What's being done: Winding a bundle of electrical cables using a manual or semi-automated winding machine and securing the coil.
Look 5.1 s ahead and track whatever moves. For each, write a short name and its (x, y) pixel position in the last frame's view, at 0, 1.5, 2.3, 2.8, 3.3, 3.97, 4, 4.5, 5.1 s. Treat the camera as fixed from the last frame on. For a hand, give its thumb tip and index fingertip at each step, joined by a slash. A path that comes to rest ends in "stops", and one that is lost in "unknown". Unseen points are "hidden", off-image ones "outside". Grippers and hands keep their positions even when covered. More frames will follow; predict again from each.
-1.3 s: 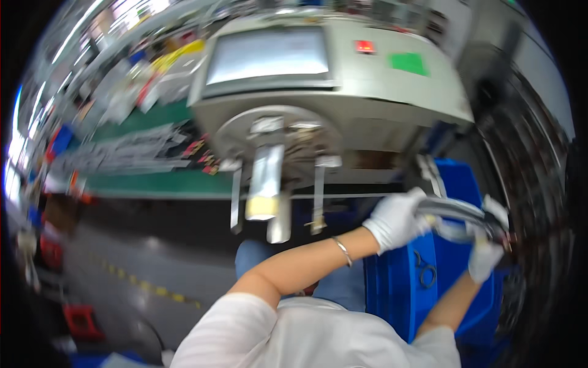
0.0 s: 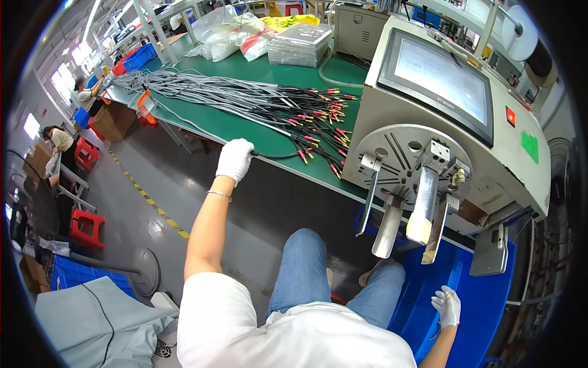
grey braided cable with plugs: (210, 135) (328, 166) (373, 168) (338, 177) (362, 176) (393, 204) (393, 204) (386, 208) (405, 215)
left hand: (248, 152)/(251, 150) (435, 202)/(469, 192) (340, 176)/(342, 168) (287, 181)/(288, 184) (285, 176)/(282, 182) (284, 191)/(286, 196) (285, 192)/(287, 196) (284, 200)/(286, 203) (354, 259)/(352, 165)
right hand: (449, 289)/(444, 287) (431, 228)/(441, 215) (449, 195)/(459, 190) (452, 198)/(458, 190) (484, 231)/(481, 227) (487, 238)/(483, 236) (487, 238)/(483, 236) (488, 244)/(485, 242) (424, 258)/(462, 201)

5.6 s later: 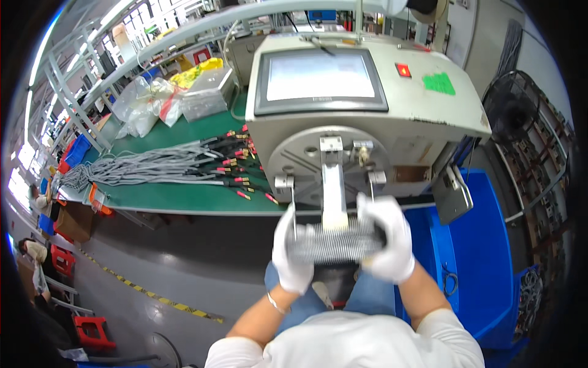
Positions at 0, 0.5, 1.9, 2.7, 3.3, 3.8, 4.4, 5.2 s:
grey braided cable with plugs: (334, 244) (345, 295) (458, 282) (459, 167) (458, 174) (444, 250) (413, 262) (417, 257)
left hand: (306, 233)/(285, 208) (333, 292)/(336, 281) (447, 258)/(439, 266) (449, 170)/(446, 157) (445, 165)/(444, 157) (429, 243)/(433, 229) (404, 268)/(408, 249) (414, 286)/(409, 281)
right hand: (352, 252)/(362, 205) (347, 311)/(347, 292) (455, 234)/(452, 237) (452, 164)/(452, 157) (452, 159)/(448, 155) (457, 228)/(458, 217) (419, 267)/(422, 255) (421, 235)/(432, 239)

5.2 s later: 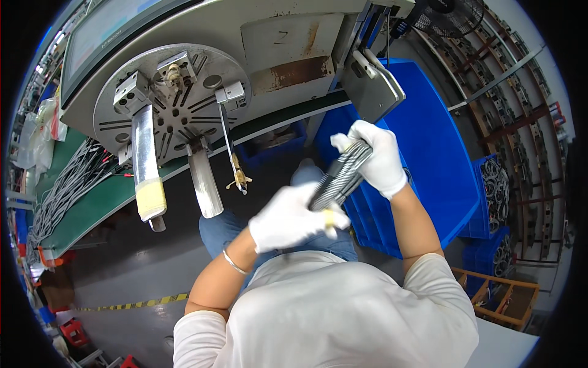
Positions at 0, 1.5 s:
grey braided cable with plugs: (341, 177) (320, 193)
left hand: (346, 217)/(338, 210) (316, 208)/(312, 206)
right hand: (339, 145)/(357, 148) (329, 202)/(333, 193)

